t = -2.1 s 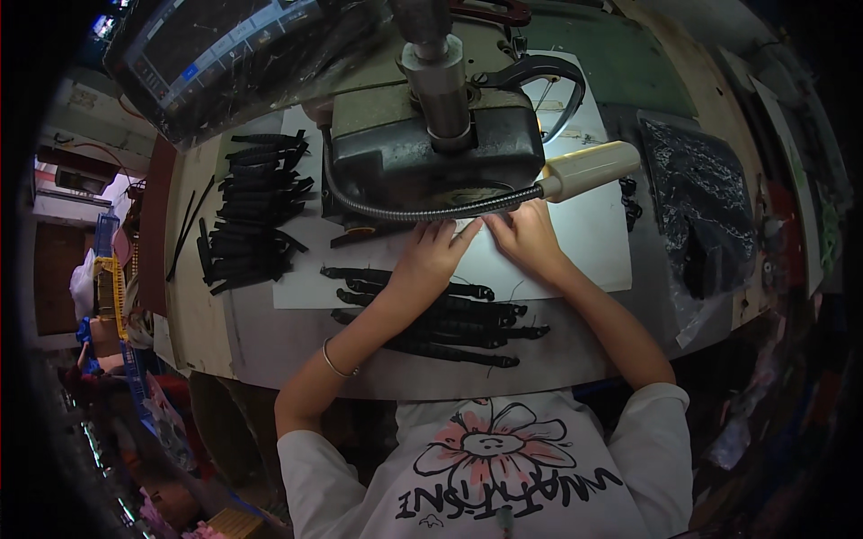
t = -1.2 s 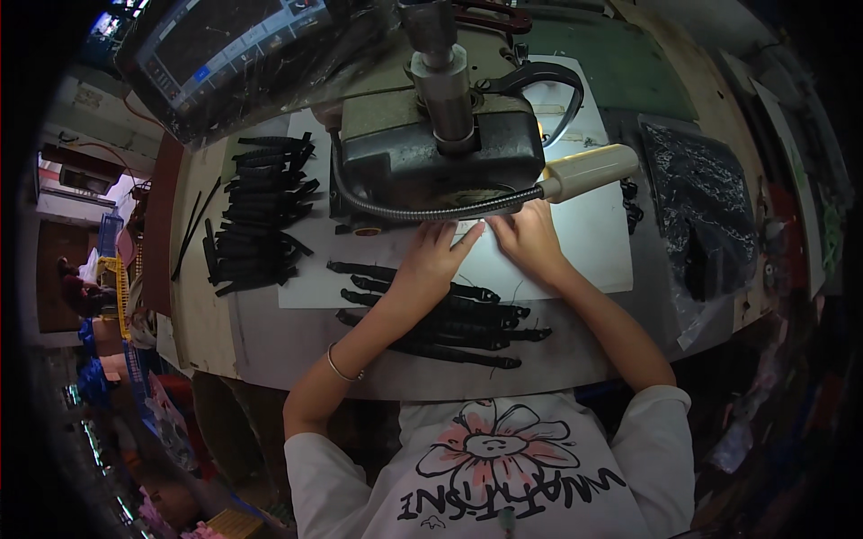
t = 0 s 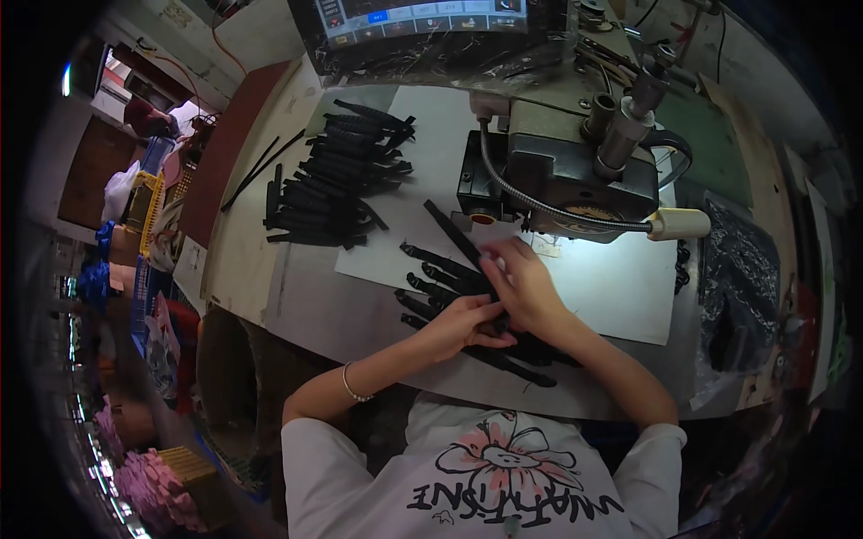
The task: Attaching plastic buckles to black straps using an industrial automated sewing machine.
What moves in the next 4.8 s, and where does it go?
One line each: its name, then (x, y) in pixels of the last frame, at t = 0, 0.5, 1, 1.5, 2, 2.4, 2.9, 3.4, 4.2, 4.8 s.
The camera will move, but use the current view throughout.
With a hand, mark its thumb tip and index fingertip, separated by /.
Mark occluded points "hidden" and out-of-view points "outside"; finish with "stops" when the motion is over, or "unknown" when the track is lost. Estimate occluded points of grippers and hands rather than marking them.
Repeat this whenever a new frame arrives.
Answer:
black fabric strap: (468, 249) (425, 286) (485, 259) (500, 258) (489, 255) stops
small black plastic buckle: hidden hidden hidden (605, 243) (584, 265) (595, 272) (580, 286) (564, 288) (572, 278) (579, 256)
left hand: (500, 299)/(513, 308) (380, 312)/(381, 312) (427, 240)/(426, 229) (545, 288)/(547, 271) (575, 270)/(573, 263) (587, 279)/(587, 270) (560, 300)/(570, 295) (542, 297)/(558, 290) (566, 286)/(565, 275) (568, 262)/(563, 256)
right hand: (485, 263)/(487, 253) (475, 266)/(483, 259) (607, 218)/(617, 210) (616, 229)/(603, 239) (599, 260)/(580, 259) (599, 277)/(596, 265) (587, 291)/(578, 286) (576, 288)/(564, 285) (575, 288)/(580, 284) (589, 259)/(583, 255)

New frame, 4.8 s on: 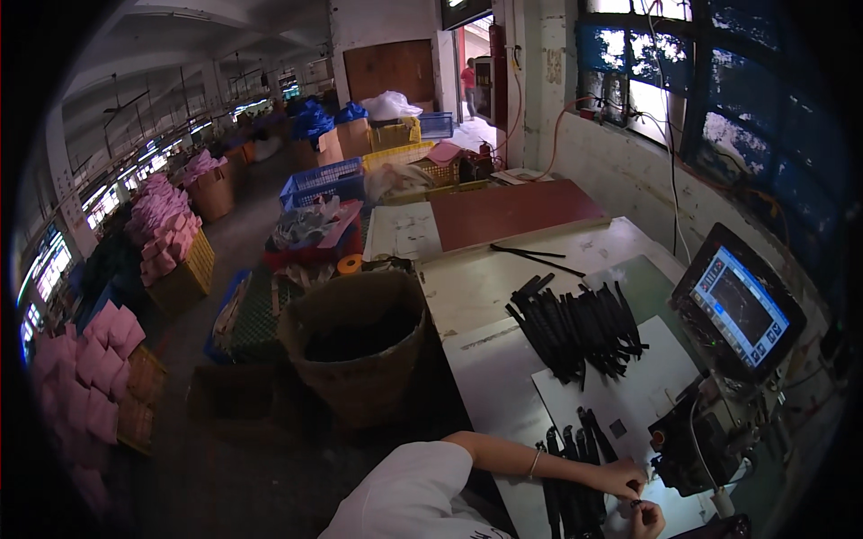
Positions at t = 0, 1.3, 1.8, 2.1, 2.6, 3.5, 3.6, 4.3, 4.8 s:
small black plastic buckle: (635, 503) hidden (628, 492) (625, 495) (617, 495) (636, 482) stops
left hand: (632, 498)/(632, 493) (618, 497)/(619, 493) (623, 490)/(623, 485) (620, 492)/(621, 488) (620, 491)/(627, 482) (626, 469)/(640, 470) (623, 466)/(635, 464) (627, 472)/(638, 474) (623, 472)/(638, 473)

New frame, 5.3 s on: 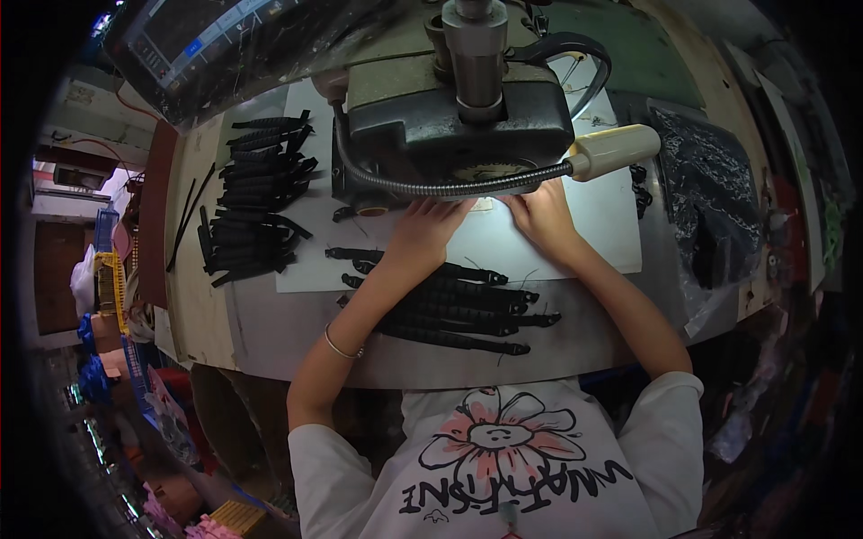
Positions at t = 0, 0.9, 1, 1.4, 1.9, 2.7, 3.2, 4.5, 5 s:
black fabric strap: (405, 203) (403, 204) (407, 204) (416, 215) (391, 232) (404, 279) (399, 271) stops
black fabric strap: (245, 274) (245, 274) (245, 274) (245, 274) (245, 274) (245, 274) (244, 269) (414, 233) (414, 233)
small black plastic buckle: (489, 197) (490, 197) (494, 199) (488, 213) (475, 238) (492, 276) (495, 265) stops
left hand: (442, 221)/(471, 194) (440, 229)/(474, 198) (446, 227)/(473, 200) (469, 223)/(462, 211) (449, 238)/(437, 228) (246, 274)/(237, 263) (258, 286)/(252, 273) (504, 240)/(498, 246) (499, 260)/(492, 264)
right hand: (500, 197)/(506, 187) (499, 201)/(509, 190) (503, 205)/(513, 195) (495, 206)/(496, 210) (493, 239)/(491, 230) (503, 272)/(500, 265) (548, 150)/(547, 145) (518, 255)/(520, 247) (510, 266)/(502, 257)

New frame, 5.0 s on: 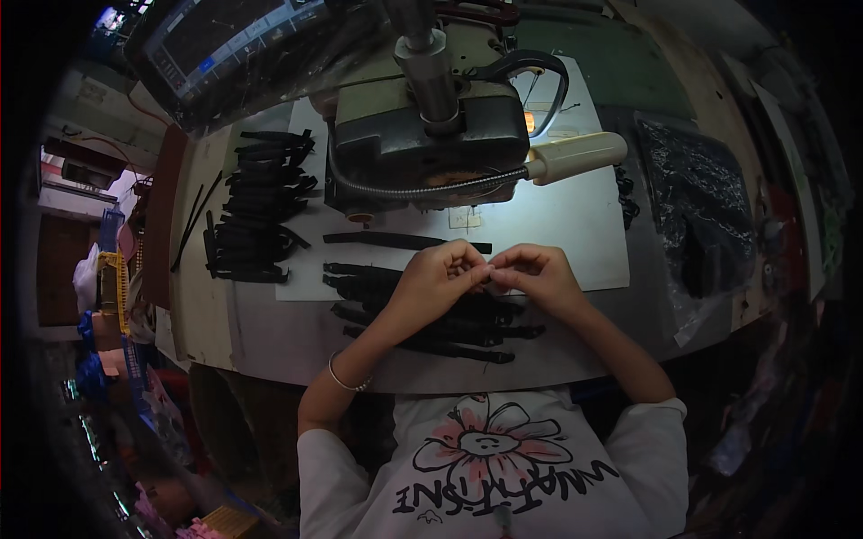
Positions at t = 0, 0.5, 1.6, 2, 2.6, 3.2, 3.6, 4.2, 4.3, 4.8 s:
black fabric strap: (407, 241) (404, 240) (397, 249) (396, 251) (393, 247) (390, 223) (393, 222) (400, 218) (400, 215) (401, 210)
small black plastic buckle: (489, 271) (508, 253) (486, 238) (483, 236) (474, 246) (482, 208) stops
left hand: (486, 269)/(481, 273) (479, 249)/(468, 240) (480, 245)/(475, 241) (479, 245)/(472, 235) (474, 255)/(469, 242) (445, 220)/(460, 200) (451, 222)/(469, 209) (454, 240)/(467, 210) stops
right hand: (497, 274)/(490, 266) (513, 258)/(515, 260) (489, 250)/(502, 256) (489, 249)/(495, 243) (487, 248)/(486, 243) (483, 204)/(487, 203) (482, 199)/(494, 204) (490, 212)/(493, 204) (488, 212)/(493, 205) (489, 207)/(494, 195)

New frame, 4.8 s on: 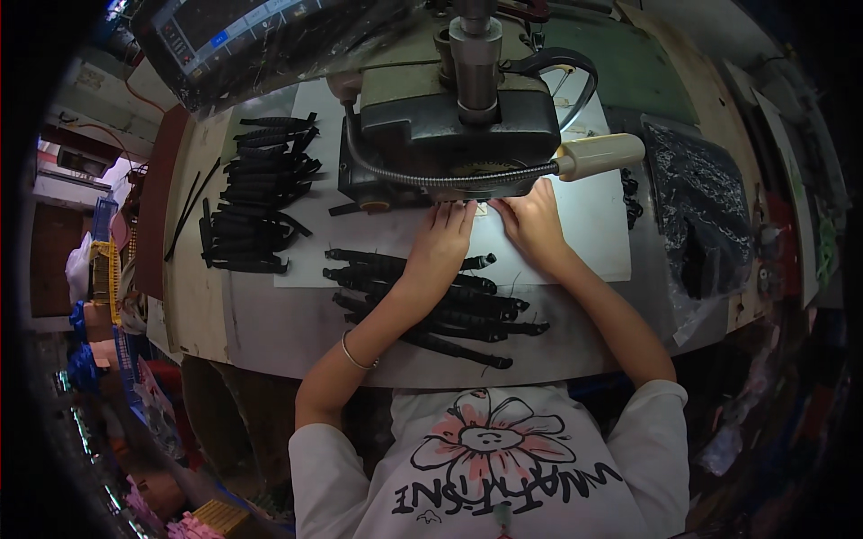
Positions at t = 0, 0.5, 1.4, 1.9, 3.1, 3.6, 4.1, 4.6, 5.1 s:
black fabric strap: (406, 202) (404, 208) (391, 236) (378, 279) (437, 236) (437, 236) (439, 235) (435, 240) (431, 239)
small black plastic buckle: (489, 199) (472, 232) (439, 296) (322, 307) (359, 237) (359, 237) (360, 239) stops
small black plastic buckle: hidden hidden hidden hidden (533, 199) (528, 235) (535, 234) (526, 230) (523, 226)
left hand: (455, 233)/(472, 201) (449, 235)/(470, 205) (431, 278)/(453, 286) (318, 314)/(324, 314) (505, 194)/(523, 225) (526, 231)/(517, 243) (514, 237)/(508, 225) (515, 237)/(510, 233) (500, 237)/(492, 230)
right hand: (494, 203)/(499, 190) (494, 205)/(495, 194) (402, 233)/(409, 231) (415, 255)/(422, 249) (546, 198)/(545, 195) (540, 231)/(532, 225) (540, 243)/(544, 238) (528, 240)/(539, 240) (525, 238)/(535, 235)

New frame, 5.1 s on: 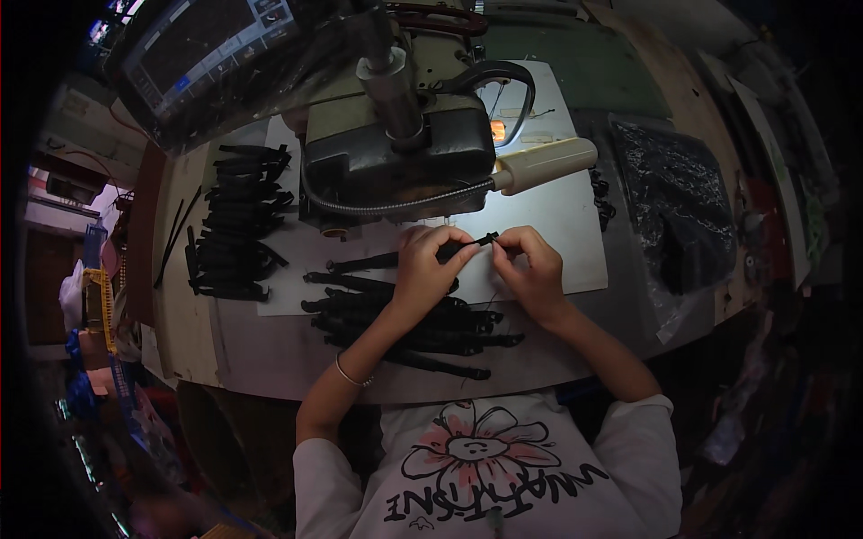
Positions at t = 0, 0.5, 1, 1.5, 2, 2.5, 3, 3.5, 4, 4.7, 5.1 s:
black fabric strap: (402, 257) (395, 262) (381, 262) (369, 249) (369, 244) (369, 243) (365, 241) (368, 239) (374, 233) stops
small black plastic buckle: (332, 267) (330, 267) (318, 268) (315, 270) (317, 269) (318, 269) (313, 269) (315, 266) (312, 248) (309, 237) (309, 240)
small black plastic buckle: (492, 237) (483, 244) (469, 262) (460, 218) (459, 214) (457, 215) (453, 218) (455, 221) hidden hidden (461, 217)
left hand: (471, 249)/(463, 243) (478, 256)/(466, 253) (459, 271)/(455, 256) (424, 233)/(431, 222) (421, 233)/(437, 214) (431, 225)/(437, 214) (423, 228)/(430, 217) (420, 238)/(441, 220) (413, 251)/(451, 224) (413, 255)/(449, 225) (417, 248)/(436, 225)
right hand: (495, 249)/(505, 245) (491, 254)/(496, 247) (476, 264)/(473, 257) (461, 215)/(475, 217) (459, 206)/(467, 202) (466, 202)/(477, 198) (459, 218)/(464, 211) (465, 224)/(473, 219) (465, 217)/(465, 213) (463, 221)/(470, 217) (467, 222)/(473, 212)

